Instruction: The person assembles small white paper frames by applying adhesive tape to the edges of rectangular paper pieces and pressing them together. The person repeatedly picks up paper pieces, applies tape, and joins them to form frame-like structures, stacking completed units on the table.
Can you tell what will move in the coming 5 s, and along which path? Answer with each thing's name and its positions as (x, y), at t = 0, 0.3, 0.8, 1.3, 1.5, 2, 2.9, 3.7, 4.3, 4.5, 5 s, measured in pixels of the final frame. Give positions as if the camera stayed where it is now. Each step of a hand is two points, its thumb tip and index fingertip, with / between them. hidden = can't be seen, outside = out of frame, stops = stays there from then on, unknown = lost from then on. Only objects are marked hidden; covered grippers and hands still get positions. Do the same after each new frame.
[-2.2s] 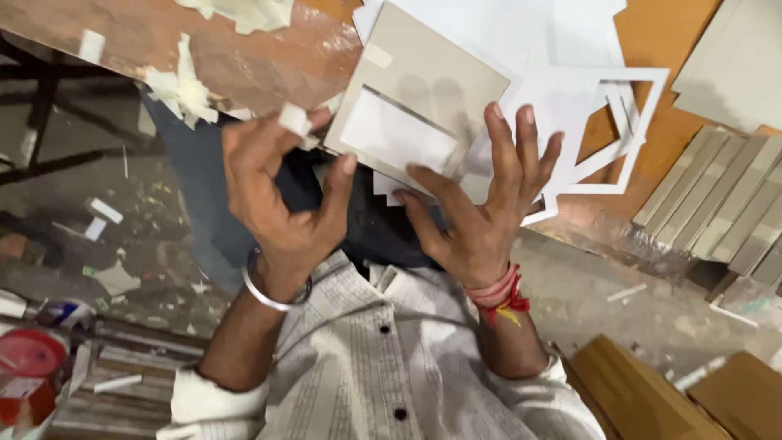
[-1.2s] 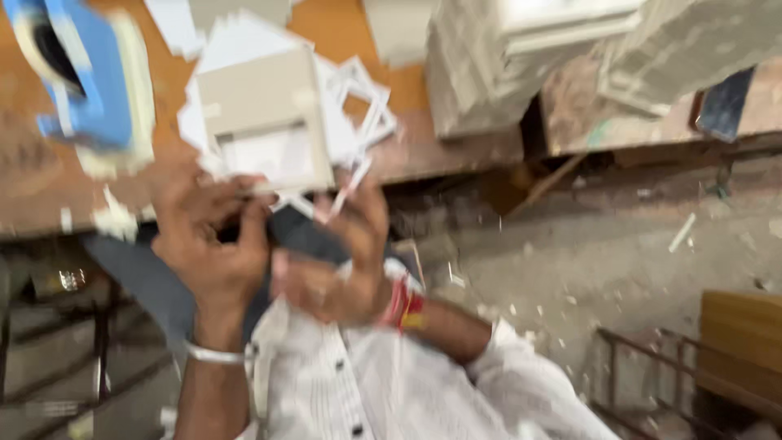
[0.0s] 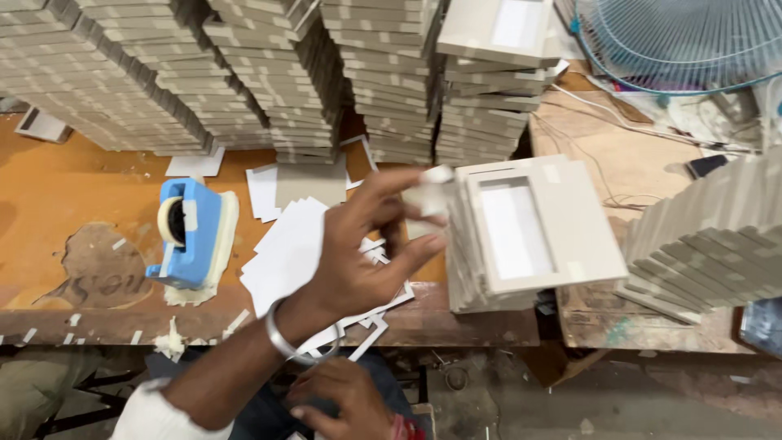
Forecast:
white die-cut card sheet with window: (315, 271) (317, 299) (266, 304) (298, 291) (297, 286) (287, 265) (288, 249) (268, 244) (281, 246) (277, 245) (290, 241)
short strip of masking tape: (436, 177) (329, 287) (303, 337) (277, 389) (274, 393) (289, 332) (294, 343) (267, 313) (259, 345) (276, 330) (264, 326)
left hand: (437, 246)/(423, 181) (324, 365)/(319, 277) (237, 352)/(228, 329) (307, 384)/(269, 360) (301, 382)/(257, 357) (280, 347)/(267, 314) (317, 367)/(286, 334) (289, 323)/(261, 305) (259, 339)/(258, 329) (273, 331)/(272, 331) (282, 328)/(254, 313)
right hand: (300, 416)/(301, 402) (304, 413)/(306, 406) (356, 349)/(359, 321) (287, 366)/(342, 286) (285, 353)/(322, 272) (290, 323)/(319, 262) (288, 308)/(296, 267) (281, 341)/(283, 291) (291, 338)/(293, 297) (290, 334)/(290, 291) (294, 333)/(296, 296)

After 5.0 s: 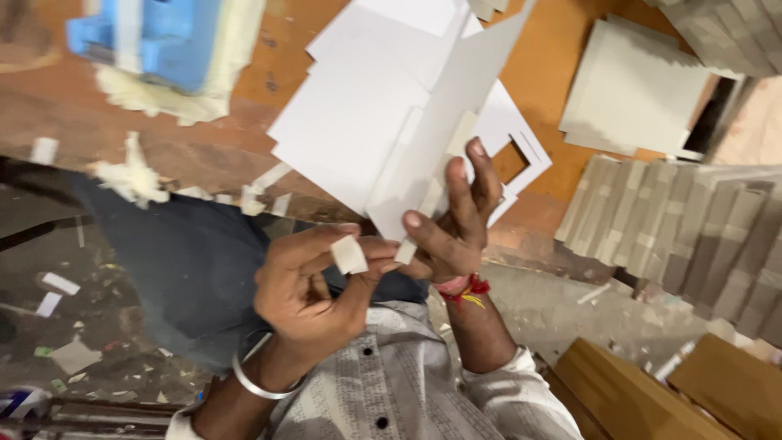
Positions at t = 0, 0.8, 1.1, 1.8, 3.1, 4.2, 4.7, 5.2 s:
white die-cut card sheet with window: (446, 128) (440, 120) (437, 122) (440, 127) (308, 135) (394, 137) (397, 140) (395, 151)
short strip of masking tape: (348, 254) (397, 280) (402, 261) (399, 246) hidden hidden hidden hidden
short strip of masking tape: hidden hidden hidden hidden hidden hidden (43, 106) (17, 91)
left hand: (375, 261)/(335, 228) (382, 270)/(374, 272) (394, 258)/(379, 270) (367, 222)/(342, 217) (298, 252)/(236, 191) (348, 262)/(332, 251) (132, 231)/(123, 214) (60, 126)/(45, 122)
right hand: (388, 269)/(398, 210) (373, 245)/(398, 203) (369, 243)/(394, 199) (374, 270)/(394, 207) (387, 223)/(411, 245) (345, 241)/(361, 245) (347, 251)/(370, 237) (343, 257)/(365, 242)

